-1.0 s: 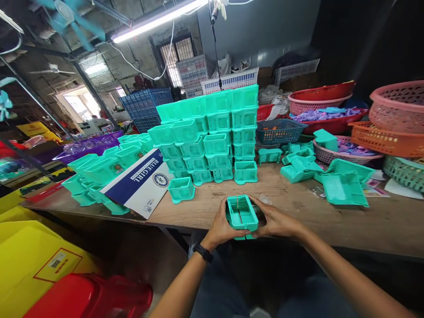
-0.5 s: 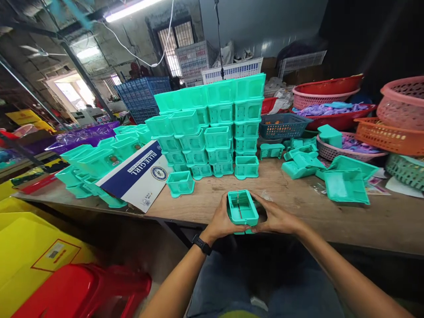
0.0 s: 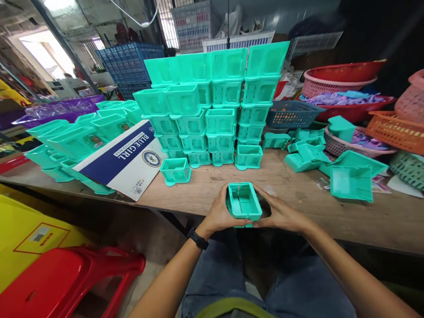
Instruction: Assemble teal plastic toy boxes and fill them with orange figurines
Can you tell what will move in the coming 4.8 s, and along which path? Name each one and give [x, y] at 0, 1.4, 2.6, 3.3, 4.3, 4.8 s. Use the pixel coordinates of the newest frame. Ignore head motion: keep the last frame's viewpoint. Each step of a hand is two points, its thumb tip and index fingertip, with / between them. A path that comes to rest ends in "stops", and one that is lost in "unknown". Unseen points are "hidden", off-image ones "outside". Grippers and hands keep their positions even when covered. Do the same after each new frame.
left hand: [253, 223]/[236, 184] [251, 228]/[236, 183] [254, 222]/[233, 184] [251, 219]/[229, 191] [243, 221]/[233, 191] [250, 231]/[236, 199]
right hand: [252, 223]/[246, 181] [249, 229]/[249, 184] [241, 217]/[253, 186] [247, 217]/[254, 186] [258, 200]/[252, 191] [272, 185]/[249, 194]

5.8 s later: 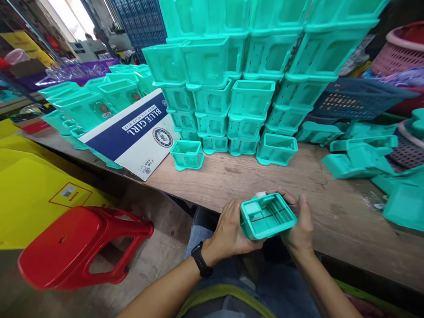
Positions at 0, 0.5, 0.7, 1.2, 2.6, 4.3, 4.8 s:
teal plastic toy box: [267, 216] [279, 228] [288, 228] [293, 226] [267, 199] [263, 213] [264, 213]
left hand: [264, 240]/[255, 206] [275, 251]/[258, 210] [278, 259]/[268, 207] [295, 260]/[280, 206] [274, 219]/[247, 190] [262, 232]/[248, 193] [263, 228]/[252, 200]
right hand: [302, 193]/[271, 198] [336, 207]/[278, 194] [370, 224]/[287, 198] [334, 212]/[309, 197] [328, 200]/[313, 179] unknown

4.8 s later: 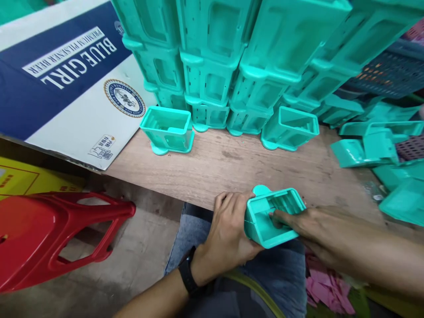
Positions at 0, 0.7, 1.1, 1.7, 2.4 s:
teal plastic toy box: [274, 217] [291, 237] [322, 256] [326, 258] outside
left hand: [270, 233]/[261, 201] [309, 278]/[267, 222] [320, 295]/[291, 207] [336, 298]/[310, 216] outside/[372, 287]

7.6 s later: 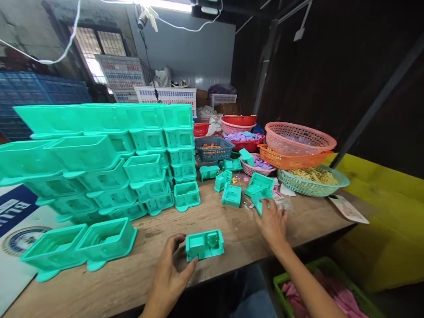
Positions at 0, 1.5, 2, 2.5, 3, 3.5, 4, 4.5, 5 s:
teal toy box half with inner blocks: [204, 245] [198, 254] [198, 255] [197, 260] stops
teal toy box half with ribbed wall: [259, 203] [221, 241] [221, 255] [214, 259] stops
left hand: [195, 252]/[189, 239] [213, 278]/[194, 236] [215, 295]/[200, 224] [212, 295]/[194, 232] [212, 295]/[192, 234] [212, 295]/[191, 235] [214, 295]/[192, 236] [212, 293]/[188, 236] [214, 294]/[188, 235]
right hand: [256, 209]/[253, 206] [214, 253]/[229, 218] [221, 280]/[222, 229] [215, 291]/[212, 231] [214, 298]/[211, 227] stops

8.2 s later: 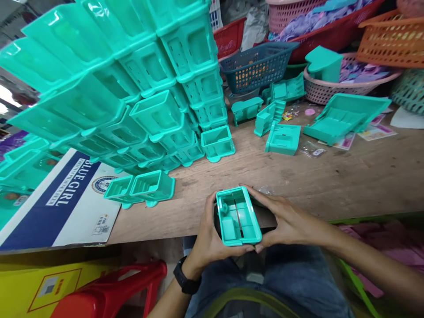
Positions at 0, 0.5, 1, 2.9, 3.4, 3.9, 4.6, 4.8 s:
teal toy box half with inner blocks: [229, 218] [226, 217] [225, 217] hidden [231, 220] [232, 214] [233, 209] [229, 210]
teal toy box half with ribbed wall: [250, 216] [246, 217] [247, 217] [237, 221] [242, 238] [237, 234] [240, 229] [224, 235]
right hand: [255, 253]/[244, 180] [251, 245]/[246, 183] [252, 243]/[246, 183] [238, 228]/[246, 193] [264, 242]/[235, 200] [253, 211]/[237, 201] [248, 210]/[239, 191] [223, 226]/[217, 192]

